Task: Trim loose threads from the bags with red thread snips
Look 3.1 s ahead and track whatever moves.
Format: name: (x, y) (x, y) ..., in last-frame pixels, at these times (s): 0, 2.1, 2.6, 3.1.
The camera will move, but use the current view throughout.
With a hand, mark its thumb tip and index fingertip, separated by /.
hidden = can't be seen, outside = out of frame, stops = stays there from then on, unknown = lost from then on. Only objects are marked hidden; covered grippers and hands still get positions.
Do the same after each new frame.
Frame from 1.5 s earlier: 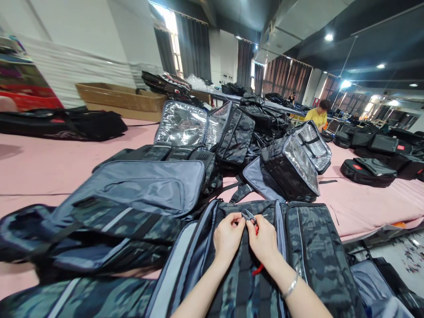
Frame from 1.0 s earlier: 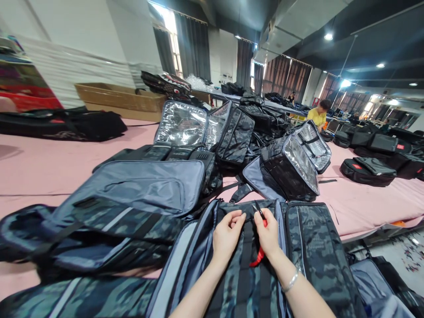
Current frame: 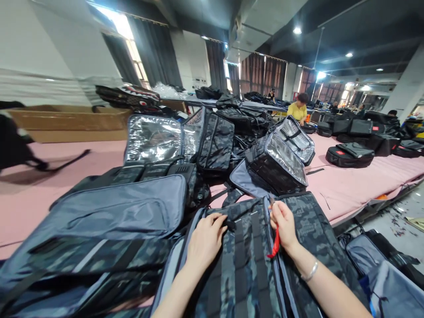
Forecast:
dark camouflage backpack: (257, 261) (262, 291) (270, 276) (283, 298)
red thread snips: (276, 233) (306, 290) outside (417, 286)
right hand: (274, 206)/(270, 212) (292, 289)/(295, 297) (403, 313)/(395, 309) (391, 265)/(390, 240)

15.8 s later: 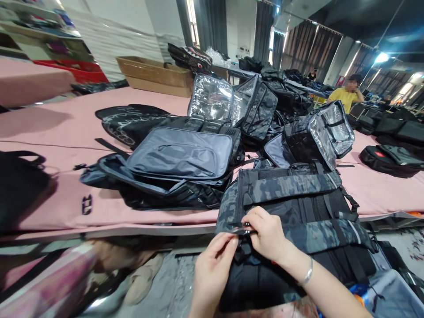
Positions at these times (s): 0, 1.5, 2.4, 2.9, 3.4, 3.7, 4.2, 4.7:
dark camouflage backpack: (293, 232) (295, 232) (292, 234) (299, 234) (299, 234) (299, 235) (301, 233) (303, 233)
red thread snips: (250, 230) (251, 231) (297, 250) (276, 241) (253, 231) (254, 232) stops
left hand: (238, 240)/(240, 233) (237, 241)/(239, 236) (223, 238)/(221, 229) (244, 230)/(242, 220) (235, 223)/(237, 217) (240, 220)/(240, 217) (225, 213)/(223, 209) (236, 228)/(235, 225)
right hand: (250, 227)/(241, 227) (246, 227)/(241, 228) (293, 243)/(289, 247) (259, 224)/(258, 235) (242, 221)/(243, 222) stops

